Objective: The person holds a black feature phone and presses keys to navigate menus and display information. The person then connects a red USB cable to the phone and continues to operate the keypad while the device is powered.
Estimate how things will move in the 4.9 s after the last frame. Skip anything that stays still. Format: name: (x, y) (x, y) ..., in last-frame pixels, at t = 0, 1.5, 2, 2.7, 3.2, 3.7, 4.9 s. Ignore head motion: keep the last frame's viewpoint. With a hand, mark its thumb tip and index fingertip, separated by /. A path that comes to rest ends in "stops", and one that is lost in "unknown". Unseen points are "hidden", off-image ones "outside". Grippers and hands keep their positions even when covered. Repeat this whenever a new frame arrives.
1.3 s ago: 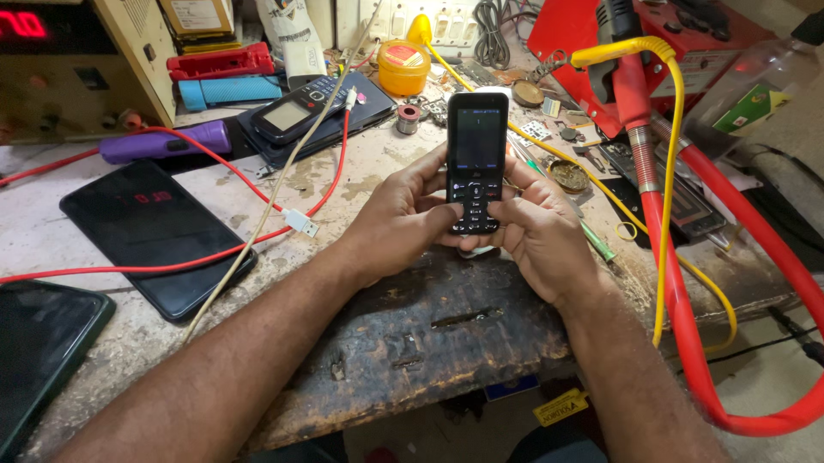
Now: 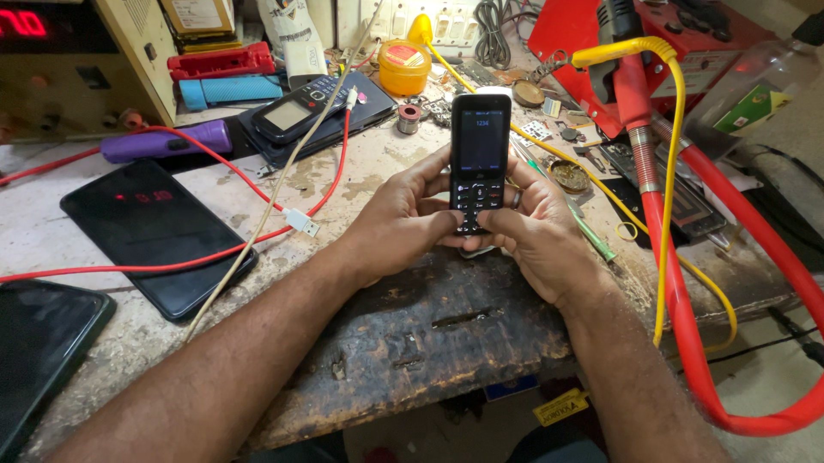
left hand: (462, 217)/(474, 143) (460, 225)/(470, 137) (463, 219)/(471, 142) (457, 224)/(468, 136) (455, 220)/(465, 132) (463, 236)/(466, 129) (461, 232)/(464, 129)
right hand: (478, 218)/(471, 157) (493, 211)/(473, 154) (480, 221)/(470, 159) (477, 223)/(471, 159) (489, 213)/(473, 154) (483, 218)/(472, 156) (471, 229)/(468, 157)

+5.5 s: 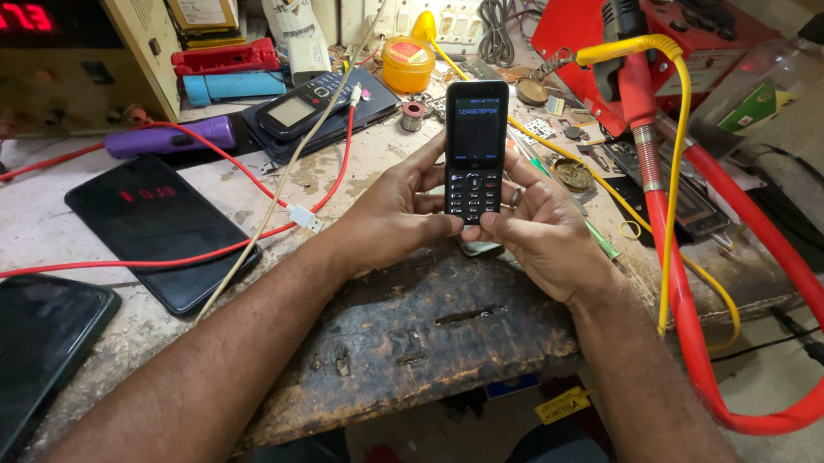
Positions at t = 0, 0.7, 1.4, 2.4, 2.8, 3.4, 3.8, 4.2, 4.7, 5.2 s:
right hand: (485, 218)/(473, 153) (477, 224)/(471, 157) (474, 225)/(469, 158) (474, 226)/(470, 156) (479, 223)/(468, 157) (501, 191)/(482, 157) stops

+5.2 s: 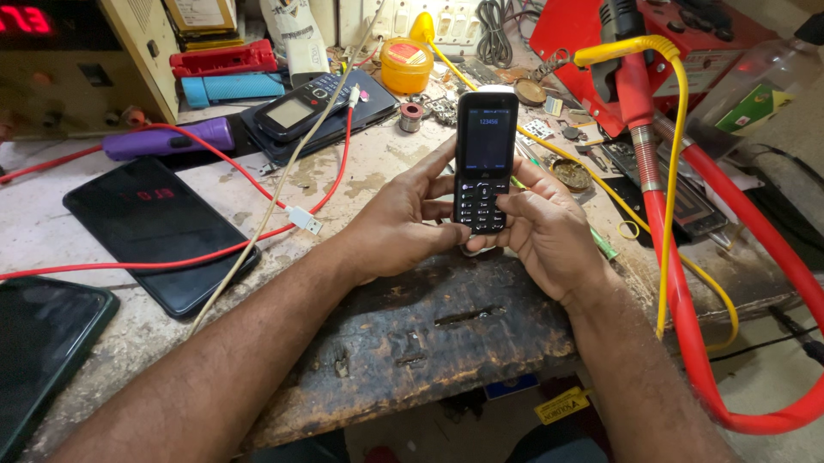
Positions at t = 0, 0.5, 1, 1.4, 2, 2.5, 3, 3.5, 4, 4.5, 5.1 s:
left hand: (462, 233)/(467, 129) (464, 235)/(471, 128) (462, 234)/(466, 130) (461, 206)/(466, 129) (458, 194)/(468, 139) (460, 194)/(472, 141) (458, 188)/(476, 143) (460, 206)/(472, 145) (460, 209)/(470, 141) (470, 208)/(476, 150) (472, 202)/(473, 147)
right hand: (502, 194)/(479, 157) (502, 194)/(480, 158) (501, 193)/(481, 158) (502, 194)/(479, 157) (501, 193)/(479, 156) (500, 195)/(477, 158) (500, 194)/(478, 158) (487, 211)/(474, 162) (480, 219)/(473, 163) (490, 196)/(476, 165) (489, 195)/(478, 159)

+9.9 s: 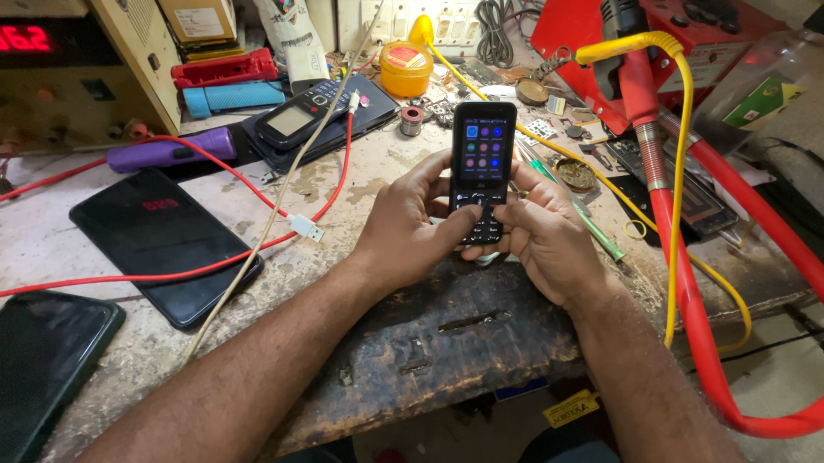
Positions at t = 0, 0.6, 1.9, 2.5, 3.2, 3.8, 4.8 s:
left hand: (475, 214)/(470, 155) (475, 215)/(469, 151) (472, 197)/(476, 158) (469, 201)/(470, 164) (468, 203)/(468, 164) (471, 207)/(468, 164) (463, 187)/(473, 157)
right hand: (498, 204)/(476, 159) (500, 205)/(477, 160) (499, 203)/(473, 166) (493, 200)/(469, 176) (492, 200)/(467, 171) (493, 200)/(468, 172) (510, 175)/(478, 170)

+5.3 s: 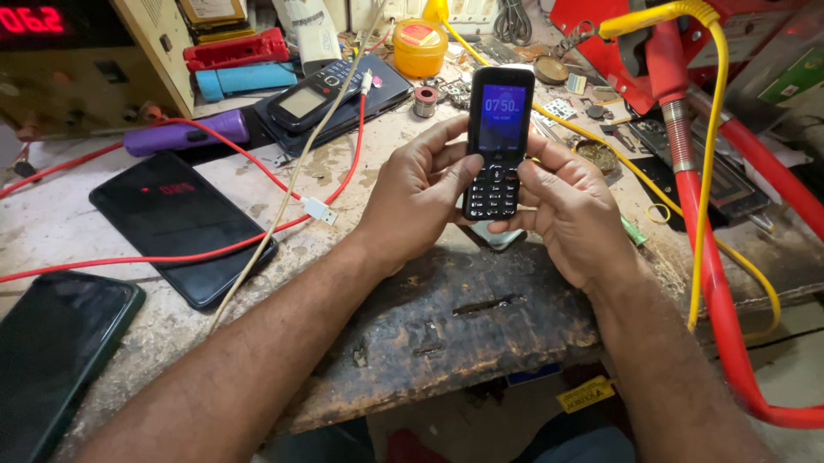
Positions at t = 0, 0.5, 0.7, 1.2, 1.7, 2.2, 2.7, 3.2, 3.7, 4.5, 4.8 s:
black feature phone: (497, 144) (502, 147) (505, 147) (503, 146) (503, 145) (502, 149) (506, 131) (576, 88) (557, 103) (611, 86) (583, 97)
left hand: (478, 162)/(480, 117) (482, 171)/(483, 120) (483, 188)/(484, 119) (483, 177)/(485, 120) (484, 178)/(491, 129) (477, 176)/(487, 130) (487, 163)/(491, 123) (486, 175)/(493, 131) stops
right hand: (522, 164)/(499, 138) (511, 185)/(501, 133) (510, 193)/(504, 132) (486, 220)/(503, 127) (484, 227)/(501, 121) (482, 224)/(497, 130) (511, 198)/(505, 131) (572, 159)/(571, 100) (553, 172)/(559, 107) (605, 156)/(604, 93) (545, 168)/(596, 82)

